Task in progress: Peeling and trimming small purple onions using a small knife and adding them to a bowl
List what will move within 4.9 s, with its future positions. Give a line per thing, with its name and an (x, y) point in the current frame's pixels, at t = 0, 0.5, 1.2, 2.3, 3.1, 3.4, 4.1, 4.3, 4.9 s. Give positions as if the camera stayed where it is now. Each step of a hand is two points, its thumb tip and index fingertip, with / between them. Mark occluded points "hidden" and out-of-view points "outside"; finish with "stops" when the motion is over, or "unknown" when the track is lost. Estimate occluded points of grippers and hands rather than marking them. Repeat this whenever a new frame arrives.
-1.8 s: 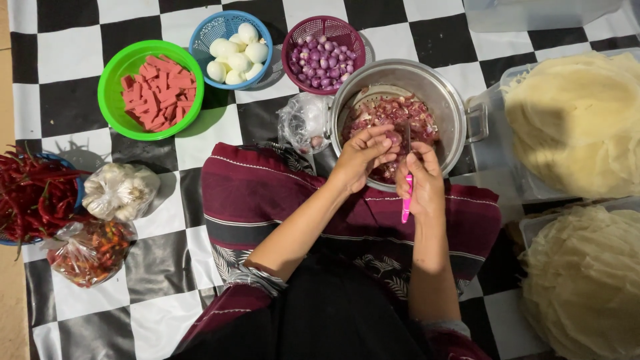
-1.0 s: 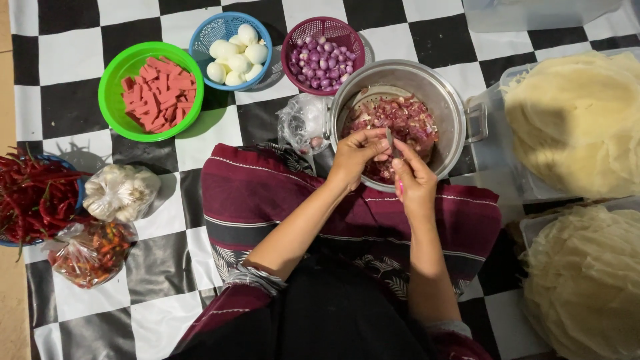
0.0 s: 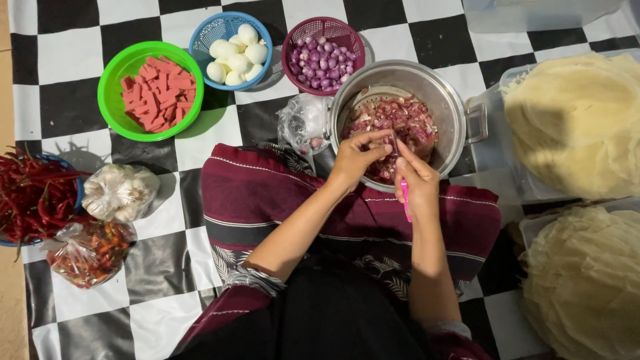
left hand: (390, 149)/(387, 131) (390, 145)/(394, 123) (391, 148)/(390, 129) (389, 142)/(391, 132) (382, 137)/(386, 125) (389, 144)/(388, 133) stops

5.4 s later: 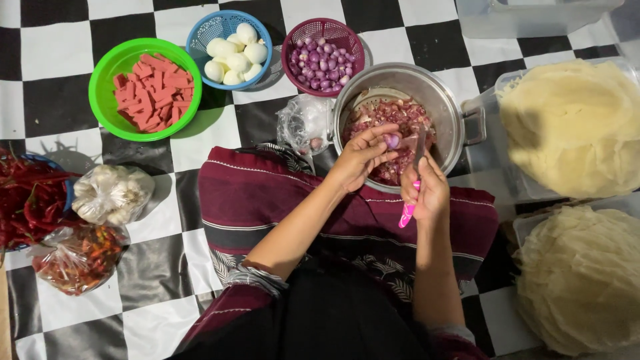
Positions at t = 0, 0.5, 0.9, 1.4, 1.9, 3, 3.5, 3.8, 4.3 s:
small knife with pink handle: (416, 178) (413, 177) (416, 178) (401, 179) (400, 179) (401, 183) (412, 175) (421, 177) (400, 183)
small purple onion: (392, 141) (392, 140) (393, 137) (391, 146) (391, 148) stops
left hand: (388, 144)/(396, 124) (390, 144)/(395, 126) (391, 144)/(392, 123) (392, 153)/(392, 132) (395, 157)/(392, 135) (387, 152)/(391, 139) (387, 156)/(394, 142) (382, 147)/(396, 138) (386, 152)/(395, 140)
right hand: (424, 159)/(419, 141) (421, 159)/(421, 144) (422, 162)/(423, 152) (401, 169)/(405, 145) (399, 165)/(402, 145) (399, 170)/(400, 147) (416, 159)/(415, 147) (423, 160)/(425, 142) (398, 172)/(402, 147)

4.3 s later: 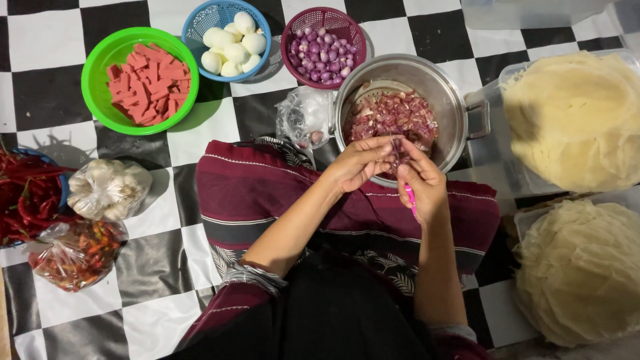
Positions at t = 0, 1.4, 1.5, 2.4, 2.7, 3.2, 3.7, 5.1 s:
small purple onion: (395, 148) (392, 148) (392, 148) (388, 151) (389, 150) (380, 132) (383, 127) (386, 106)
left hand: (390, 147)/(399, 135) (398, 156)/(397, 134) (398, 154)/(397, 133) (383, 140)/(389, 149) (386, 139)/(393, 143) (374, 128)/(387, 123) (376, 123)/(384, 120) (379, 99)/(390, 97)
right hand: (403, 167)/(407, 142) (403, 164)/(404, 145) (406, 164)/(405, 145) (404, 170)/(401, 150) (412, 168)/(408, 148) (413, 168)/(411, 144) (418, 162)/(424, 141) (420, 161)/(422, 138)

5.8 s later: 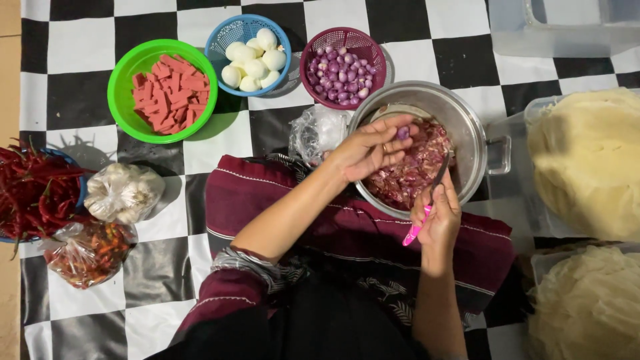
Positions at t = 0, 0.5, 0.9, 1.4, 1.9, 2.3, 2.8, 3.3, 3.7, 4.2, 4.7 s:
small knife with pink handle: (430, 200) (429, 199) (431, 199) (430, 200) (424, 202) (412, 209) (407, 208) (407, 209) (412, 211) (425, 207) (419, 210)
small purple onion: (402, 133) (346, 61) hidden hidden hidden hidden hidden hidden hidden hidden hidden
small purple onion: hidden hidden hidden hidden (387, 168) (405, 182) (398, 185) (402, 190) (405, 188) (405, 188) (402, 181)
left hand: (395, 129)/(409, 116) (353, 67)/(351, 52) (330, 144)/(330, 146) (328, 150)/(332, 144) (380, 159)/(389, 136) (406, 174)/(410, 155) (401, 179)/(403, 162) (403, 186)/(403, 171) (402, 180)/(410, 165) (398, 179)/(410, 161) (400, 181)/(400, 158)
right hand: (441, 188)/(447, 167) (438, 188)/(441, 166) (442, 185)/(436, 170) (432, 185)/(429, 178) (431, 187)/(427, 170) (411, 201)/(423, 174) (405, 200)/(410, 179) (407, 195)/(410, 185) (418, 195)/(413, 184) (432, 190)/(429, 179) (423, 195)/(428, 172)

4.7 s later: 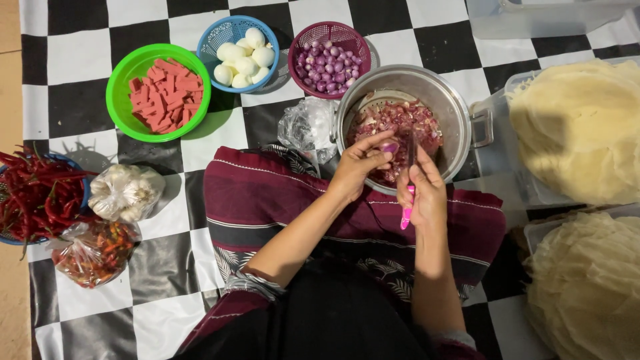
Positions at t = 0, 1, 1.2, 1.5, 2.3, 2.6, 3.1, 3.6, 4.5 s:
left hand: (390, 155)/(389, 133) (392, 153)/(396, 137) (386, 152)/(389, 136) (392, 155)/(393, 134) (390, 156)/(391, 135) (388, 155)/(391, 135) (380, 150)/(393, 136) (370, 142)/(377, 131) (378, 147)/(381, 133)
right hand: (414, 167)/(417, 145) (415, 168)/(414, 149) (407, 171)/(407, 151) (409, 173)/(409, 150) (406, 171)/(405, 153) (410, 170)/(409, 152) (417, 169)/(416, 150) (423, 169)/(424, 150) (418, 167)/(421, 147)

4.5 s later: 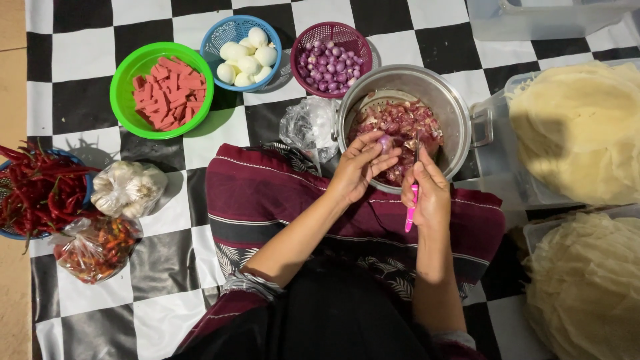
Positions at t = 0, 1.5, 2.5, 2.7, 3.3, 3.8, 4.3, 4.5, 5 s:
small knife with pink handle: (415, 182) (391, 182) (380, 179) (382, 181) (382, 182) (389, 181) (388, 179) (395, 177) (400, 181)
small purple onion: (385, 143) (377, 142) (371, 147) (371, 149) (371, 151) (374, 150) (371, 145) (373, 143) (378, 146)
left hand: (380, 146)/(383, 132) (379, 149)/(377, 130) (374, 157)/(372, 135) (375, 160)/(372, 138) (375, 160)/(371, 138) (375, 160)/(373, 138) (370, 150)/(374, 130) (370, 151)/(376, 128) (376, 153)/(373, 132)
right hand: (420, 166)/(423, 147) (390, 169)/(394, 149) (381, 160)/(381, 140) (381, 161)/(381, 143) (381, 165)/(381, 148) (388, 164)/(387, 146) (387, 162)/(387, 143) (397, 160)/(399, 141) (402, 161)/(403, 146)

